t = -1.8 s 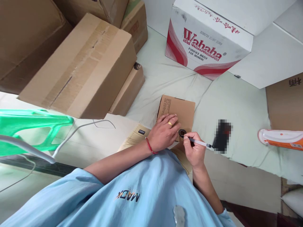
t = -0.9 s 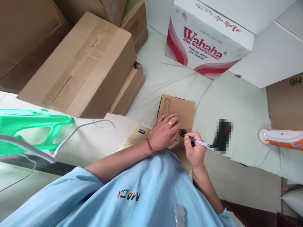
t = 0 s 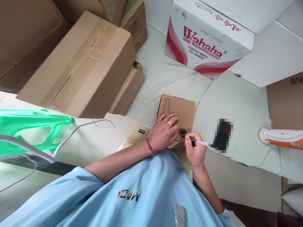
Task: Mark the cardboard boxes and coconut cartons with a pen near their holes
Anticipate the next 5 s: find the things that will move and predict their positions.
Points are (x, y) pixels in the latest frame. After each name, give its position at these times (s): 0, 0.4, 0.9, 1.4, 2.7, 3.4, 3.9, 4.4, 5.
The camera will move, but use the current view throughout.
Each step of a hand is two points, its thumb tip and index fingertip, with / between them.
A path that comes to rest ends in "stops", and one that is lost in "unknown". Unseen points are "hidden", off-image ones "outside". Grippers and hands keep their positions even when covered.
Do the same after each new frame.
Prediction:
black and white pen: (199, 141) (199, 141) (198, 140) (201, 139) (212, 142) (197, 131) stops
black smartphone: (223, 135) (223, 135) (223, 135) (223, 135) (223, 135) (223, 135) (223, 135) (215, 149) (189, 158)
left hand: (177, 129)/(180, 125) (177, 129)/(180, 125) (177, 129)/(180, 125) (177, 128)/(180, 125) (177, 129)/(181, 125) (177, 129)/(181, 125) (169, 127)/(174, 124) (149, 136)/(150, 134) (158, 130)/(159, 132)
right hand: (187, 136)/(185, 138) (189, 135)/(187, 138) (187, 133)/(186, 133) (191, 133)/(190, 133) (203, 134)/(202, 129) (216, 136)/(236, 136) (212, 135)/(225, 137) (205, 147)/(217, 147) (179, 154)/(196, 147)

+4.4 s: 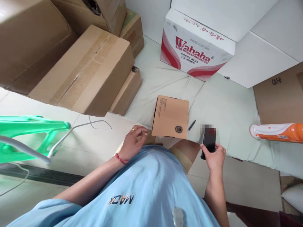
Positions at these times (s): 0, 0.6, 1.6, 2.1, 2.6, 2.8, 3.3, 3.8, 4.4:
small square cardboard box: (171, 117) (171, 118) (174, 116) (179, 110) (215, 104) (254, 120) (250, 135) stops
black smartphone: (209, 142) (184, 153) (214, 135) (219, 128) stops
left hand: (147, 134)/(148, 133) (156, 127)/(157, 131) (164, 130)/(160, 134) (166, 119)/(161, 128) (176, 120)/(171, 131) (175, 125)/(168, 130) (137, 110)/(137, 117) (83, 115)/(108, 119) (70, 93)/(79, 92)
right hand: (201, 144)/(213, 143) (176, 150)/(192, 143) (205, 139)/(219, 138) (176, 139)/(179, 128) (202, 130)/(218, 127) (243, 139)/(244, 137) (253, 151)/(245, 147) (253, 161)/(258, 163) (245, 152)/(252, 153)

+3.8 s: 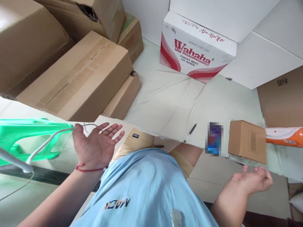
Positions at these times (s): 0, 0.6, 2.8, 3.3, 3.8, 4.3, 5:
long taped cardboard box: (79, 78) (80, 79) (194, 142) (179, 145) (181, 133) (201, 136) (189, 136)
left hand: (80, 122)/(105, 125) (66, 100)/(75, 99) (159, 123)/(167, 125) (150, 115)/(154, 120) (147, 115)/(149, 122) (147, 124)/(155, 136) (153, 122)/(155, 120)
right hand: (257, 167)/(262, 169) (248, 157)/(255, 158) (221, 152)/(216, 148) (216, 159)/(204, 140) (218, 150)/(216, 133) (233, 153)/(226, 141) (212, 150)/(215, 138)

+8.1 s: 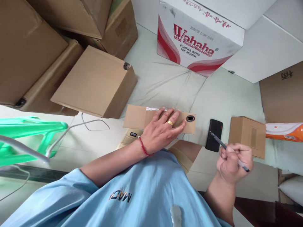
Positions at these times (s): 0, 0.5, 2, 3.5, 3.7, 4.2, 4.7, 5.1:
black and white pen: (229, 151) (204, 132) (204, 138) (199, 139) (199, 138) (199, 136) (207, 140) (206, 138)
right hand: (230, 148)/(232, 151) (197, 124)/(197, 121) (198, 128)/(198, 127) (192, 129)/(191, 129) (191, 128)/(192, 128) (191, 126)/(192, 124) (201, 130)/(201, 128) (200, 128)/(200, 127)

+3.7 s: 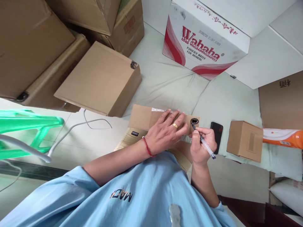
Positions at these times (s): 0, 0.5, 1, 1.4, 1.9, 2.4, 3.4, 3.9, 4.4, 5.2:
black and white pen: (204, 141) (204, 140) (211, 143) (210, 141) (206, 141) (208, 142) (200, 133) (194, 132) stops
black smartphone: (216, 136) (216, 136) (216, 136) (216, 136) (216, 136) (216, 136) (216, 136) (215, 137) (213, 139) (213, 147)
left hand: (182, 130)/(186, 124) (181, 130)/(186, 124) (181, 131)/(185, 125) (180, 130)/(185, 125) (180, 130)/(185, 125) (180, 130)/(185, 125) (180, 131)/(185, 125) (180, 131)/(184, 125) (177, 135)/(181, 121) (161, 129)/(162, 113)
right hand: (195, 131)/(195, 131) (195, 128)/(196, 127) (204, 133)/(204, 131) (203, 131)/(203, 130) (198, 129)/(199, 128) (200, 130)/(200, 129) (200, 133)/(200, 126) (202, 139)/(220, 137) (205, 140)/(217, 142) (198, 149)/(217, 143)

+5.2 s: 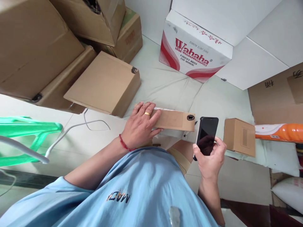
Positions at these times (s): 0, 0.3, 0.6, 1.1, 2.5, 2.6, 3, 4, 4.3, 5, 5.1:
black smartphone: (206, 137) (195, 134) (197, 134) (209, 138) hidden hidden (200, 130) stops
long taped cardboard box: (163, 119) (162, 119) (163, 119) (165, 107) (196, 114) (198, 113) (242, 100) (238, 100) stops
plain flat cardboard box: (104, 84) (104, 84) (104, 84) (104, 84) (104, 84) (104, 84) (104, 84) (104, 84) (103, 83) (168, 111) (169, 110)
left hand: (160, 127)/(160, 112) (161, 127)/(161, 112) (159, 127)/(161, 112) (156, 121)/(143, 101) (184, 129)/(175, 122) (183, 129)/(175, 123) (152, 121)/(144, 117) (140, 94)/(132, 77) (142, 81)/(138, 67) (188, 137)/(198, 133) (182, 133)/(191, 125)
right hand: (194, 144)/(212, 138) (184, 141)/(203, 133) (186, 141)/(204, 134) (201, 141)/(213, 141) (209, 134)/(205, 129) (214, 132)/(210, 129) (251, 108)/(253, 110) (220, 138)/(220, 136) (218, 144)/(218, 142) (213, 139)/(212, 139) (210, 139)/(208, 138)

